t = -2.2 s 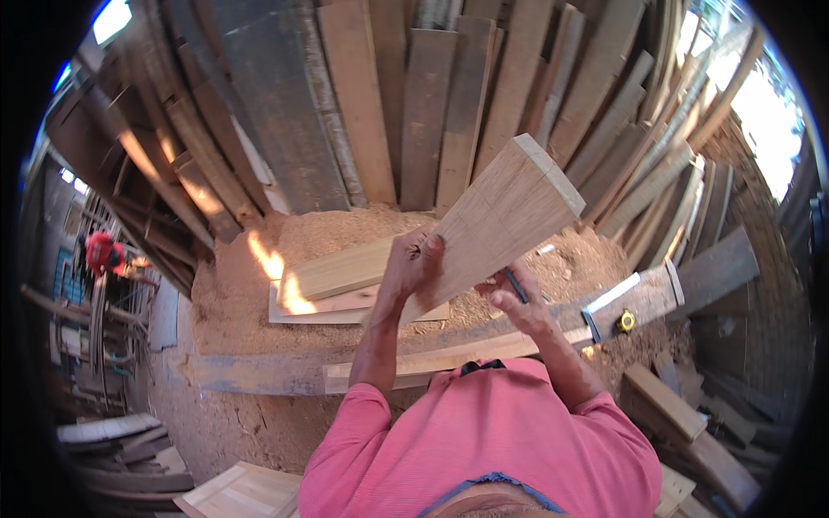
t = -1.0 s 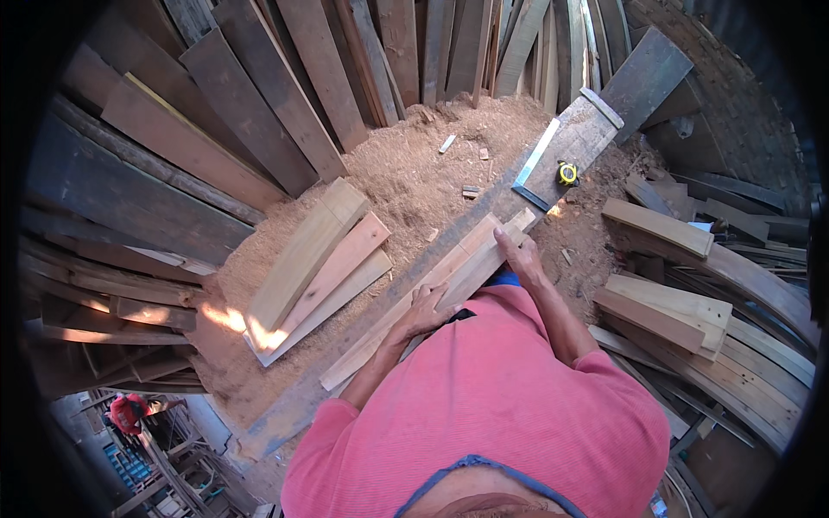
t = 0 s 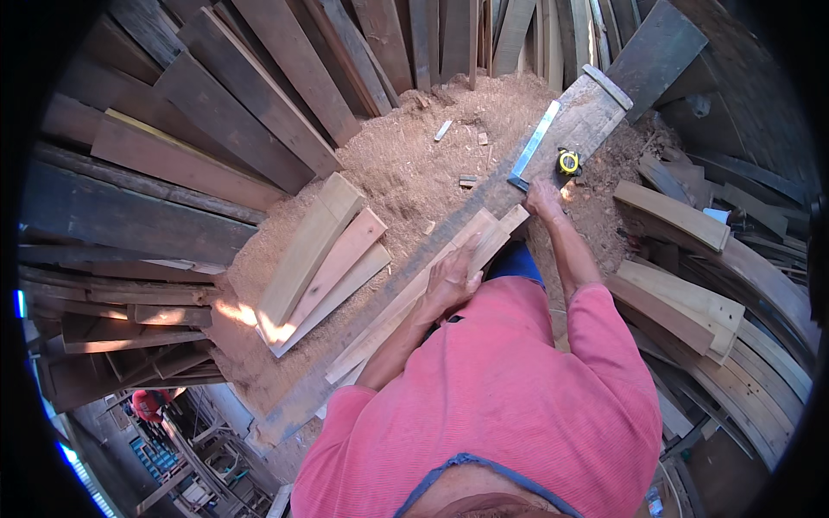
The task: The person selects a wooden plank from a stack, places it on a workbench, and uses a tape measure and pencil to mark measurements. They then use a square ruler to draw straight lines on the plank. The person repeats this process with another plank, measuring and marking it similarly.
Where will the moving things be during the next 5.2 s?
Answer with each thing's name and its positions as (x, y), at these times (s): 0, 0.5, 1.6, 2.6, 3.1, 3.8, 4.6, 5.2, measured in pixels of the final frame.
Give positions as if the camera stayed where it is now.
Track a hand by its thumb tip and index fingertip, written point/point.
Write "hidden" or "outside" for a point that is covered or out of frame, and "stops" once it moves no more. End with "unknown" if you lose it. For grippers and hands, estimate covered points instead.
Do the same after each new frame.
pale wooden plank with a knot: (425, 285) (427, 279) (468, 250) (480, 230) (432, 279) (424, 287) stops
metal try square with dark handle: (531, 148) (530, 147) (461, 215) (465, 209) stops
left hand: (477, 276)/(479, 238) (477, 268)/(504, 241) (481, 266)/(481, 232) (487, 267)/(498, 235) (489, 269)/(499, 236) (493, 268)/(500, 234) (494, 267)/(500, 234) (491, 261)/(482, 224)
right hand: (530, 197)/(536, 188) (527, 193)/(527, 183) (491, 259)/(490, 259) (490, 251)/(490, 248) (493, 250)/(492, 250) (517, 232)/(515, 226) (516, 226)/(511, 219) (511, 238)/(508, 241)

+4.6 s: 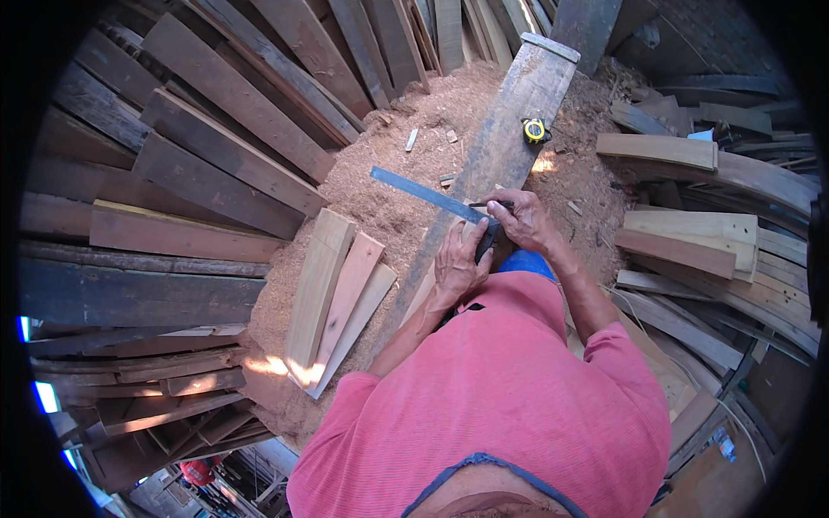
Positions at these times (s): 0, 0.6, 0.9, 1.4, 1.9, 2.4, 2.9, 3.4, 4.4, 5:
pale wooden plank with a knot: (425, 290) (425, 289) (431, 274) (422, 296) (392, 301) (279, 366) (246, 501) (333, 388) (410, 319) (412, 314)
light tan wooden plank: (493, 204) (493, 204) (493, 204) (493, 204) (493, 204) (493, 204) (493, 204) (493, 204) (433, 305) (437, 302)
metal try square with dark handle: (439, 199) (445, 202) (520, 124) (511, 130) stops
dark pencil: (490, 205) (501, 218) (539, 183) (537, 195) hidden hidden hidden hidden hidden hidden
left hand: (489, 252)/(485, 218) (485, 246)/(465, 213) (477, 253)/(458, 218) (462, 288)/(452, 247) (410, 285)/(395, 244) (289, 359)/(228, 323) outside (296, 424)/(304, 420) (376, 387)/(371, 389) (375, 390)/(374, 387)
right hand: (494, 203)/(488, 199) (498, 219)/(497, 223) (547, 152)/(540, 158) (534, 161)/(531, 163) (506, 173)/(508, 177) (454, 243)/(459, 234) (372, 295)/(352, 269) (374, 333)/(350, 330) (439, 287)/(428, 275) (442, 281)/(433, 269)

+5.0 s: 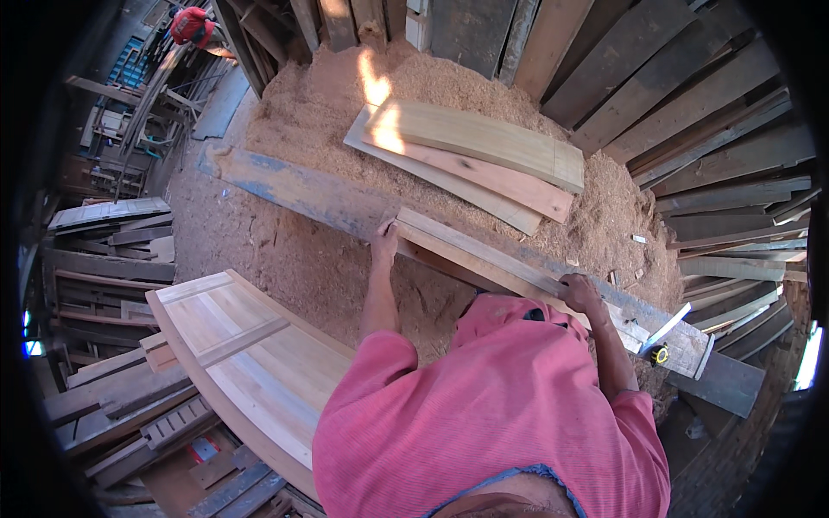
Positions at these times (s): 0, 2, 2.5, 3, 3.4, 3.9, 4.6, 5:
pale wooden plank with a knot: (512, 264) (555, 296) (559, 297) (556, 298) (549, 291) (512, 271) (490, 255) (481, 251)
light tan wooden plank: (503, 276) (469, 321) (452, 340) (450, 337) (468, 318) (473, 297) (512, 290) (521, 289)
left hand: (395, 223)/(395, 219) (520, 312)/(555, 307) (519, 307)/(554, 308) (515, 309)/(549, 308) (526, 305)/(560, 306) (532, 299)/(562, 295) (401, 242)/(380, 231) (402, 241)/(396, 227)
right hand: (556, 296)/(561, 283) (627, 348)/(627, 343) (629, 351)/(626, 345) (628, 351)/(625, 345) (630, 347)/(629, 339) (633, 331)/(638, 331) (473, 271)/(483, 242) (474, 277)/(486, 241)

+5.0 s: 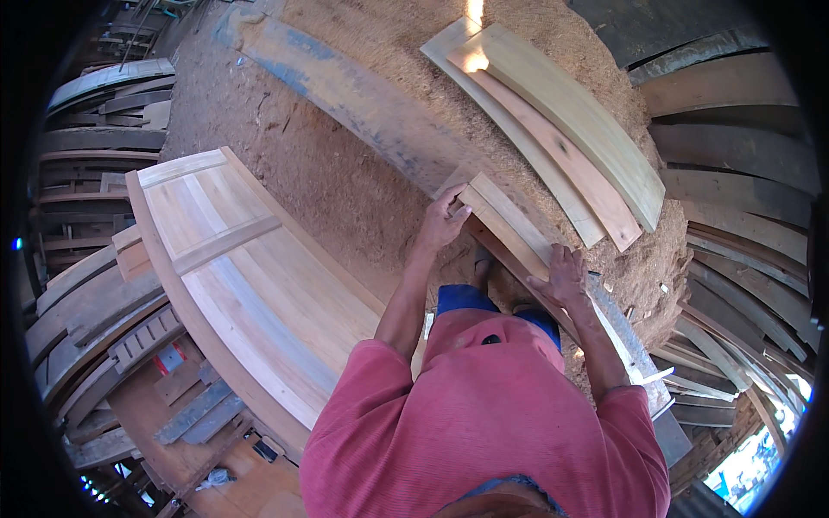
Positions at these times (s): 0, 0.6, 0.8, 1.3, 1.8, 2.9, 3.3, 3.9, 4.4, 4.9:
pale wooden plank with a knot: (551, 259) (550, 261) (554, 264) (560, 281) (574, 296) (567, 292) (568, 293) (569, 293) (569, 285) (560, 261)
light tan wooden plank: (536, 268) (536, 270) (539, 271) (551, 295) (563, 308) (555, 304) (556, 305) (557, 306) (557, 296) (533, 260)
metal try square with dark handle: (652, 378) (652, 378) (652, 378) (652, 378) (652, 378) (652, 392) (654, 387) (657, 386) (695, 309) (569, 235)
dark pencil: hidden hidden hidden hidden hidden (610, 404) (609, 402) (614, 402) (656, 338) hidden
left hand: (467, 207)/(464, 186) (471, 210)/(465, 186) (497, 226)/(491, 184) (542, 293)/(566, 268) (527, 282)/(559, 257) (517, 274)/(553, 250) (520, 275)/(555, 251) (523, 278)/(554, 253) (536, 289)/(561, 262) (555, 290)/(576, 261)
right hand: (531, 281)/(557, 248) (532, 282)/(557, 245) (535, 278)/(557, 245) (632, 325)/(632, 318) (618, 398)/(610, 402) (632, 393)/(628, 393) (632, 389)/(628, 391) (637, 388)/(634, 391) (682, 323)/(676, 318) (576, 266)/(587, 270)

